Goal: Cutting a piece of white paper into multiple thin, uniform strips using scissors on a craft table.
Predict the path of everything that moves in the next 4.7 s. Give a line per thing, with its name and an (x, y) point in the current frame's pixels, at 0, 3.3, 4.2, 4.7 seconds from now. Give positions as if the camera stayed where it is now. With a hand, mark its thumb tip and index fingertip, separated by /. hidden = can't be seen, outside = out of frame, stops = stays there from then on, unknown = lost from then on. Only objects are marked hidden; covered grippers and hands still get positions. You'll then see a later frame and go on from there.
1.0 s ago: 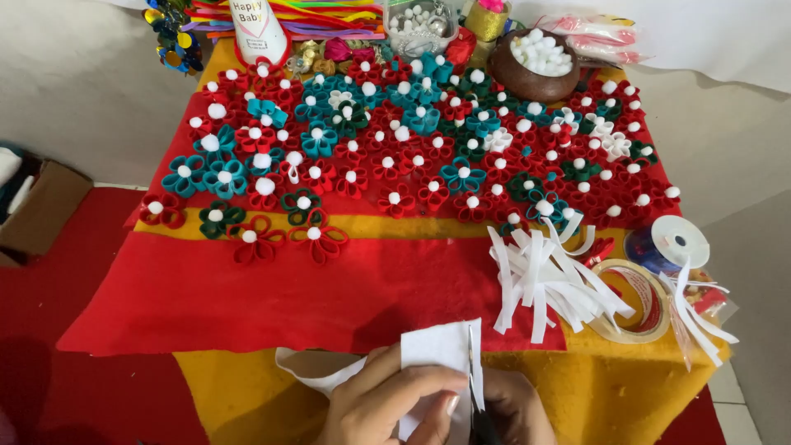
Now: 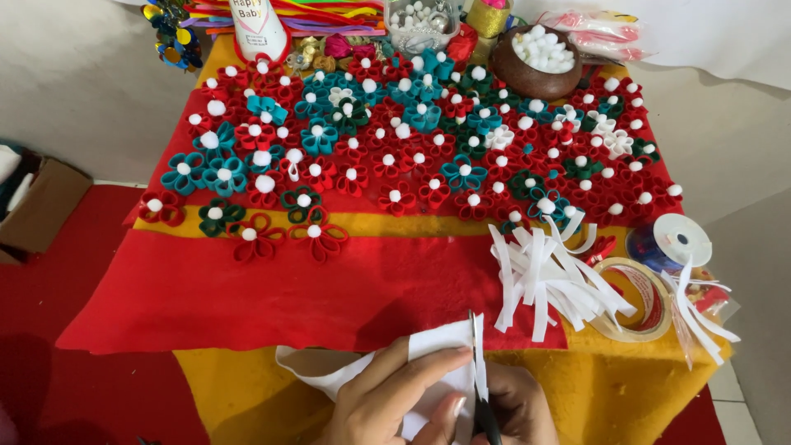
white paper sheet: (440, 383) (408, 337) (417, 332) (422, 328)
black-handled scissors: (480, 398) outside (740, 277) hidden
thin white paper strip: (481, 358) hidden (697, 253) (699, 278)
left hand: (453, 383)/(468, 355) (410, 360)/(413, 318) (418, 365)/(419, 315) (425, 364)/(425, 310)
right hand: (446, 390)/(445, 417) (758, 330)/(746, 318) (732, 294)/(747, 272) unknown

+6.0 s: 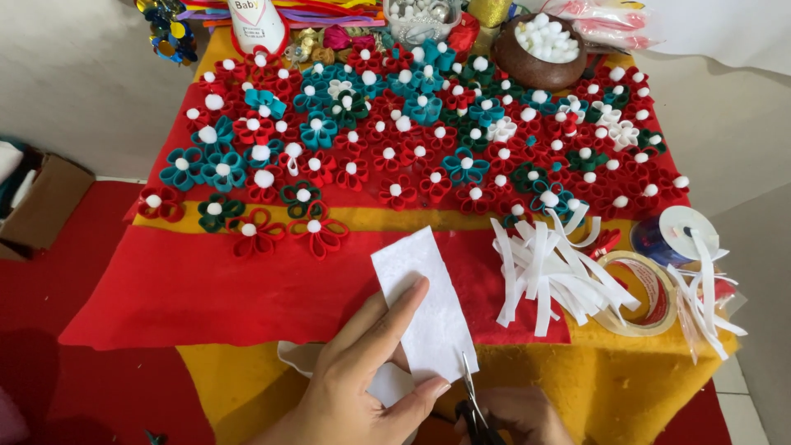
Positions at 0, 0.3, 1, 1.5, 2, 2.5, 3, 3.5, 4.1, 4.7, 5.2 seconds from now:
white paper sheet: (428, 309) (429, 309) (429, 308) (436, 318) (432, 315) (436, 321) (435, 321) (446, 334) (447, 334) (445, 335) (450, 345)
left hand: (438, 376)/(420, 286) (443, 375)/(423, 284) (441, 377)/(423, 284) (445, 386)/(431, 293) (444, 383)/(429, 292) (448, 386)/(431, 295) (448, 387)/(430, 294) (455, 402)/(442, 309) (457, 400)/(445, 311) (455, 398)/(442, 311) (457, 414)/(451, 322)
right hand: (455, 444)/(461, 434) (457, 442)/(466, 436) (465, 441)/(471, 440) (460, 437)/(467, 437) (458, 435)/(472, 441) (459, 436)/(471, 439) (457, 433)/(472, 444) (444, 420)/(452, 436) (447, 422)/(458, 442) (453, 424)/outside (451, 422)/(492, 443)

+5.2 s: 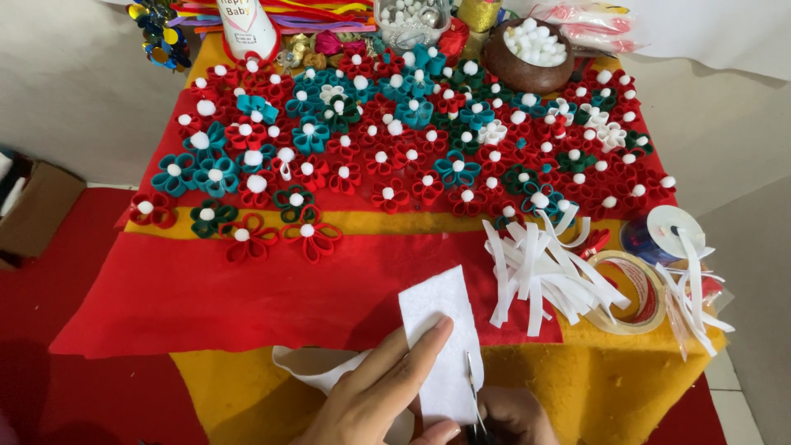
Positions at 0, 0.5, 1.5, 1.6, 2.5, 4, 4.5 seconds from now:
white paper sheet: (445, 350) (443, 351) (446, 356) (447, 356) (456, 367) (458, 376) (463, 385)
left hand: (453, 419)/(446, 327) (450, 427)/(442, 322) (462, 429)/(445, 326) (462, 428)/(445, 326) (423, 411)/(453, 341) (412, 406)/(457, 350) (429, 414)/(462, 361)
right hand: (448, 426)/outside (452, 427)/(474, 442) (451, 432)/(481, 444) (455, 432)/(483, 442) (472, 430)/(452, 436) (456, 425)/(450, 418) (461, 404)/(439, 408)

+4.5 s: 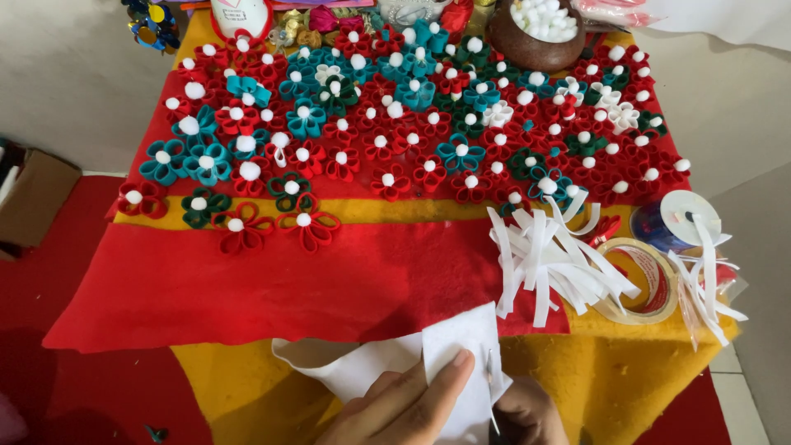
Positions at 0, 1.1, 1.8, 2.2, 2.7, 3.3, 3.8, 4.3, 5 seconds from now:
white paper sheet: (467, 386) (473, 396) (476, 397) (472, 395) (471, 395) (468, 392) (440, 369) (402, 323) (404, 323)
black-handled scissors: (492, 410) (497, 405) (497, 395) (496, 401) (495, 401) (494, 394) (485, 357) (477, 399) (460, 416)
thin white paper strip: (499, 381) (507, 387) (507, 384) (504, 379) (501, 377) (506, 366) (479, 309) stops
left hand: (432, 416)/(466, 360) (436, 424)/(473, 369) (440, 421)/(476, 370) (431, 424)/(476, 369) (434, 420)/(474, 367) (437, 425)/(470, 362) (433, 425)/(454, 352) (422, 380)/(403, 304) (432, 390)/(399, 297)
right hand: (464, 401)/(441, 405) (479, 414)/(485, 385) (480, 417)/(480, 387) (487, 440)/(480, 382) (486, 440)/(480, 381) (501, 440)/(489, 393) (519, 397)/(448, 378) (458, 395)/(447, 418) (439, 443)/outside

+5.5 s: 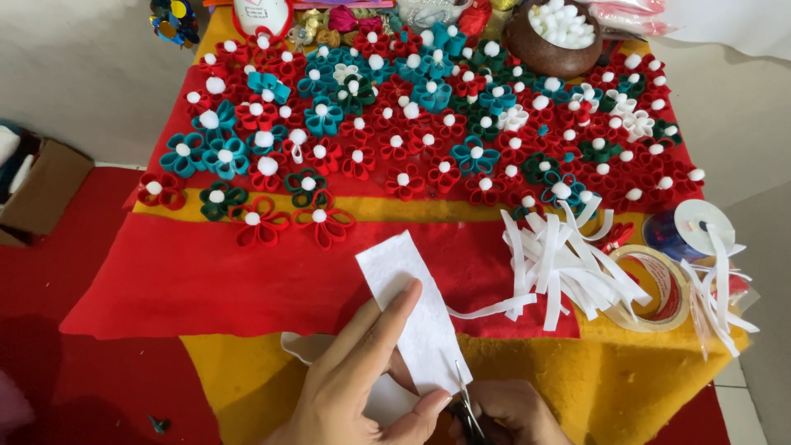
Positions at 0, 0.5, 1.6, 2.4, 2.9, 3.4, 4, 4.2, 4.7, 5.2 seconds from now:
white paper sheet: (417, 318) (414, 315) (422, 332) (424, 338) (428, 339) (427, 336) (434, 346) (435, 347) (440, 350) (443, 357)
left hand: (442, 384)/(415, 291) (444, 382)/(413, 289) (446, 405)/(424, 306) (443, 415)/(428, 309) (449, 415)/(430, 311) (447, 409)/(428, 309) (456, 424)/(438, 316) (458, 424)/(440, 317) (469, 423)/(443, 316) (437, 424)/(447, 315)
right hand: (450, 437)/(471, 442) (452, 432)/(484, 444) (458, 431)/outside (449, 429)/outside (438, 423)/(485, 442) (445, 425)/(503, 442) (439, 430)/outside (442, 433)/outside (448, 436)/outside (431, 436)/(425, 437)

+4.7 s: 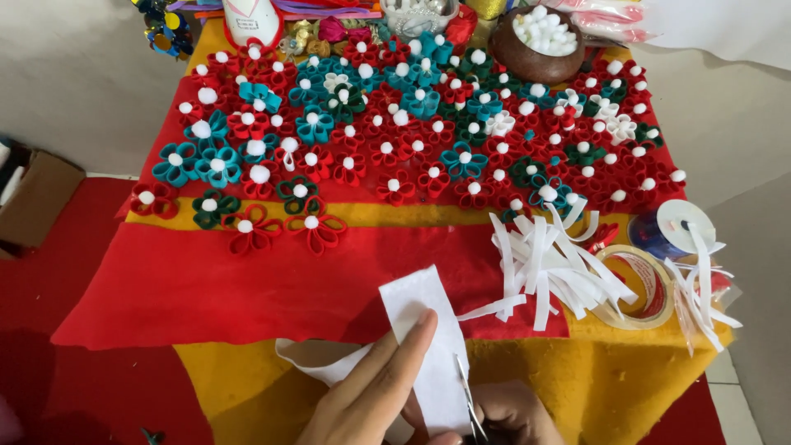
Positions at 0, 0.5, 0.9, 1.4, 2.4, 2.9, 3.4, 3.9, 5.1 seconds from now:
white paper sheet: (433, 354) (436, 360) (433, 362) (443, 371) (449, 373) (453, 375) (453, 377) (454, 377) (446, 395)
left hand: (461, 425)/(434, 320) (431, 426)/(439, 319) (428, 429)/(432, 316) (403, 435)/(442, 328) (409, 426)/(449, 329) (417, 427)/(455, 334) (410, 423)/(458, 335) outside/(454, 329) (447, 377)/(461, 371)
right hand: (442, 438)/outside (425, 439)/(420, 441) (434, 437)/outside (435, 434)/(424, 435) (441, 424)/(472, 435) (443, 422)/(462, 435) (436, 435)/(458, 437) (475, 439)/(470, 433) (441, 407)/(446, 395)

